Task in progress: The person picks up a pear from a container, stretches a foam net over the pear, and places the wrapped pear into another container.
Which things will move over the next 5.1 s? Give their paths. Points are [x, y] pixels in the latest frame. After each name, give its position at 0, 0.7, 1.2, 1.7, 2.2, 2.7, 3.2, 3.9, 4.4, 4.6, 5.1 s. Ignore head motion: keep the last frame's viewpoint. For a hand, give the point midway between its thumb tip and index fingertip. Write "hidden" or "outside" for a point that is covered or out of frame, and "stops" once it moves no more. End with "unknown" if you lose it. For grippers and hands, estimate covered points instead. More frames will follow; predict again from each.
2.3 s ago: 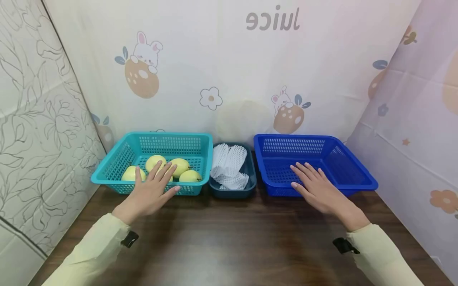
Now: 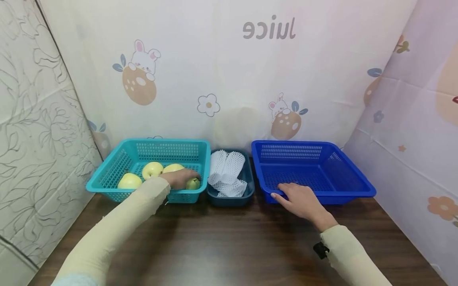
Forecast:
yellow pear: [192, 184] [186, 173] [184, 174] [204, 186] [219, 196] [222, 200] [224, 210] [226, 216] stops
left hand: [200, 184] [196, 174] [196, 174] [215, 182] [231, 193] [233, 199] [238, 211] [238, 218] stops
right hand: [283, 193] [283, 192] [276, 190] [242, 189] [227, 195] [231, 200] [233, 210] [234, 218] [233, 218] [235, 217] [238, 184]

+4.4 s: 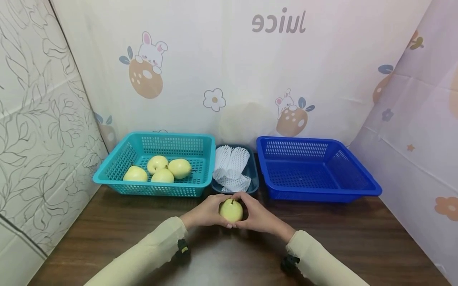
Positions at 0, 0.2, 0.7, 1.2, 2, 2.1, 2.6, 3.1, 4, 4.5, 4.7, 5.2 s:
white foam net sleeve: [238, 161] [238, 161] [238, 161] [238, 159] [236, 164] [236, 164] [242, 157] [251, 158] [243, 178] [234, 173] [236, 172] [230, 178]
left hand: [243, 214] [242, 213] [240, 212] [240, 213] [240, 213] [240, 213] [241, 214] [238, 212] [231, 172] [225, 168] [229, 168] [233, 174]
right hand: [238, 214] [239, 213] [243, 180] [241, 169] [246, 163] [247, 161] [260, 150] [268, 147] [262, 168] [267, 160] [259, 174] [244, 181]

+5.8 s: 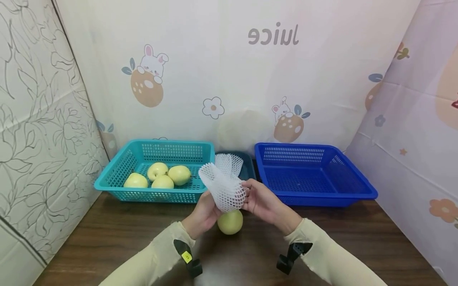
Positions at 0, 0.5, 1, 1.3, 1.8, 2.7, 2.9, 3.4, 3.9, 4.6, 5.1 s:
white foam net sleeve: [224, 189] [230, 202] [230, 207] [230, 211] [231, 212] [231, 211] [232, 210] [233, 208] [232, 214] [230, 218] [234, 208]
left hand: [232, 184] [228, 195] [225, 202] [225, 206] [225, 208] [226, 206] [226, 206] [227, 204] [225, 209] [224, 213] [226, 203]
right hand: [245, 184] [245, 200] [245, 205] [245, 206] [246, 208] [246, 209] [247, 209] [248, 207] [246, 212] [247, 216] [248, 207]

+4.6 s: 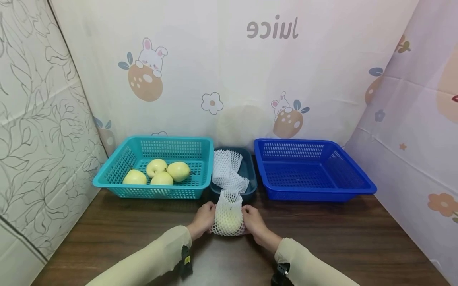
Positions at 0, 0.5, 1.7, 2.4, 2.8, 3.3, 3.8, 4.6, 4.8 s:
yellow pear: [229, 222] [232, 210] [235, 200] [231, 201] [232, 201] [234, 197] [250, 177] [275, 148] [279, 143]
white foam net sleeve: [229, 214] [233, 204] [235, 198] [231, 200] [232, 200] [234, 197] [249, 176] [274, 147] [278, 143]
left hand: [224, 209] [225, 200] [236, 196] [233, 196] [233, 196] [235, 195] [232, 191] [210, 188] [209, 190]
right hand: [246, 212] [247, 203] [243, 194] [252, 186] [238, 200] [241, 198] [257, 176] [283, 149] [288, 145]

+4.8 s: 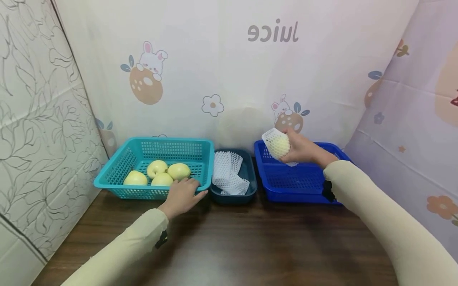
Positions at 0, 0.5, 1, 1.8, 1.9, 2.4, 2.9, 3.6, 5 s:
yellow pear: [278, 145] [282, 149] [283, 164] [285, 169] [288, 169] stops
white foam net sleeve: [278, 145] [280, 149] [281, 164] [283, 169] [286, 169] [288, 168] stops
left hand: [209, 192] [209, 193] [210, 194] [210, 193] [210, 193] [210, 192] [210, 191] [211, 191] [192, 163]
right hand: [287, 147] [293, 150] [292, 165] [289, 169] [290, 167] [288, 160] [278, 181] [277, 193] [276, 193]

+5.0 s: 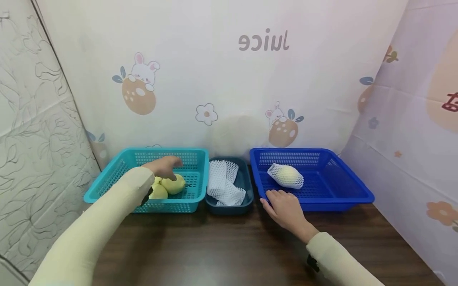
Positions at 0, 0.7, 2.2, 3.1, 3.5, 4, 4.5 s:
yellow pear: [173, 184] [175, 183] [181, 172] [209, 197] [217, 216] [223, 227] [224, 233]
left hand: [186, 173] [185, 178] [193, 176] [221, 200] [229, 218] [234, 229] [236, 234]

